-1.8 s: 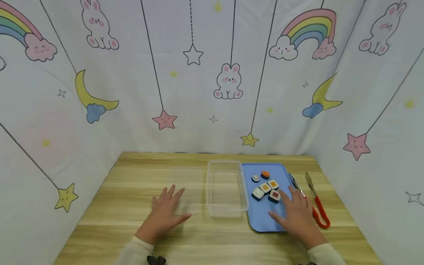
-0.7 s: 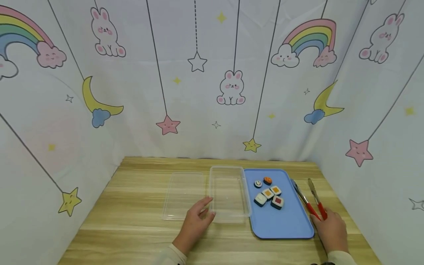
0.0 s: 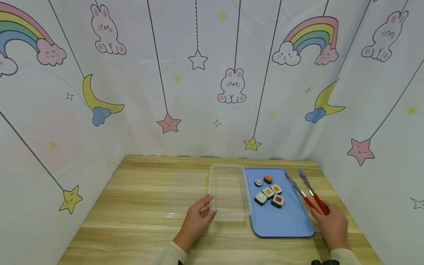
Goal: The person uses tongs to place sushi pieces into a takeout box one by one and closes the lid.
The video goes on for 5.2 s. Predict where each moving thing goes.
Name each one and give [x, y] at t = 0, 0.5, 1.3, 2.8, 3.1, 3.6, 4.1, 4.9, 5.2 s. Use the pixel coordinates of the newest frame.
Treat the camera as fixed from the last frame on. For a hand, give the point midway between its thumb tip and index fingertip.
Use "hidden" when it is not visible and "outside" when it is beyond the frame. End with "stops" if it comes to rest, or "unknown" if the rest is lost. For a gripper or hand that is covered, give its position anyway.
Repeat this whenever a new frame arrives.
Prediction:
metal tongs with red handles: [310, 197] [295, 195] [291, 191] [250, 173] [241, 180] [238, 182] [240, 181] [256, 172] [265, 172]
small round orange-topped sushi: [268, 179] [268, 179] [269, 179] [226, 164] [218, 175] [217, 180] stops
right hand: [311, 204] [297, 200] [293, 196] [253, 177] [244, 182] [240, 184] [243, 183] [259, 176] [268, 176]

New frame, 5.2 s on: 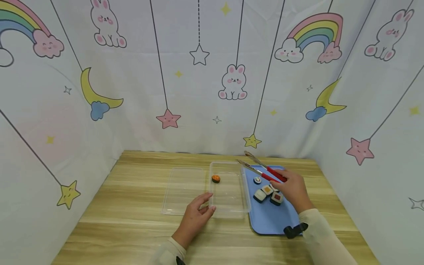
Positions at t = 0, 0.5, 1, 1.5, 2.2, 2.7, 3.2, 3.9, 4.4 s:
metal tongs with red handles: [265, 172] [278, 181] [281, 187] [281, 186] [281, 181] [273, 174] [256, 177] [246, 178] [244, 178]
small round white-topped sushi: [257, 180] [257, 180] [257, 180] [258, 179] [258, 172] [248, 165] [230, 171] [224, 179] [225, 179]
right hand: [268, 175] [280, 184] [283, 190] [283, 189] [284, 185] [277, 178] [259, 179] [247, 180] [247, 180]

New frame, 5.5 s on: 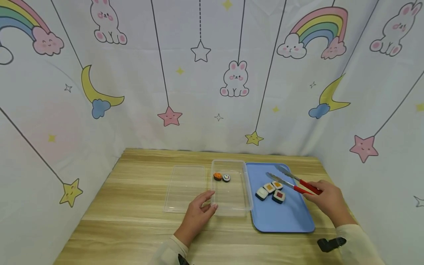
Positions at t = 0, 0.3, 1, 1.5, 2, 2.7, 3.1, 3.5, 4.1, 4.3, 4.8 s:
metal tongs with red handles: [297, 185] [305, 195] [305, 193] [303, 195] [303, 194] [303, 194] [303, 194] [303, 188] [291, 176] [280, 173] [254, 178]
square sushi with yellow center: [278, 185] [278, 185] [278, 182] [278, 181] [278, 181] [279, 181] [279, 181] [278, 174] [263, 162] [252, 162] [228, 171]
right hand: [300, 188] [308, 197] [308, 196] [306, 198] [307, 198] [306, 197] [306, 198] [306, 193] [293, 180] [283, 178] [257, 180]

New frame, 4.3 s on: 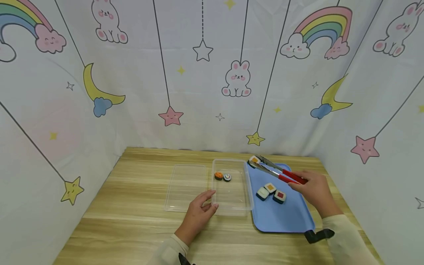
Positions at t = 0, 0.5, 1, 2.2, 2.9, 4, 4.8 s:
metal tongs with red handles: [281, 174] [255, 178] [245, 184] [248, 179] [286, 181] [310, 210] [311, 209]
square sushi with yellow center: [254, 162] [229, 171] [220, 183] stops
right hand: [284, 178] [258, 180] [247, 186] [252, 181] [288, 184] [313, 214] [314, 214]

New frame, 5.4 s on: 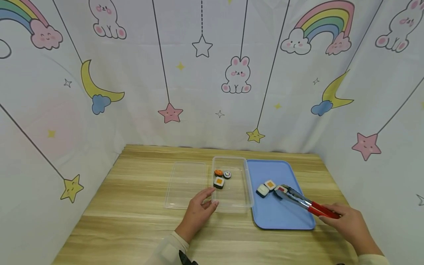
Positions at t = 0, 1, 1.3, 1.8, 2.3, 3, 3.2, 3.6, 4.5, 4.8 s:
metal tongs with red handles: [310, 206] [299, 186] [286, 181] [265, 179] [257, 180] [253, 179] [253, 177] [264, 173] [301, 195] [303, 199]
square sushi with red center: [280, 191] [269, 172] [256, 169] [237, 172] [231, 178] [231, 182] stops
right hand: [314, 211] [302, 191] [289, 185] [269, 181] [260, 182] [256, 180] [257, 179] [268, 175] [303, 198] [307, 203]

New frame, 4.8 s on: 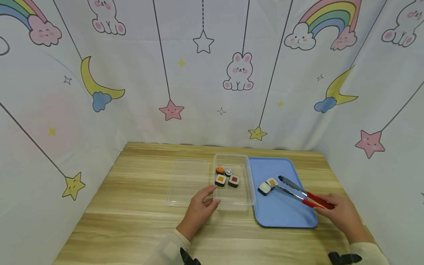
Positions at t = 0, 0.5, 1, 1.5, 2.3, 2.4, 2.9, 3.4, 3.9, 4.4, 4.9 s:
metal tongs with red handles: [305, 197] [302, 198] [300, 198] [301, 196] [286, 181] [282, 182] [262, 183] [252, 187] [248, 189] [251, 188] [277, 176]
square sushi with yellow center: [272, 183] [272, 182] [273, 181] [274, 178] [256, 165] [252, 166] [232, 173] [223, 185] [221, 192] stops
right hand: [308, 201] [306, 201] [303, 202] [305, 201] [290, 185] [285, 185] [266, 185] [256, 189] [251, 190] [254, 189] [281, 180]

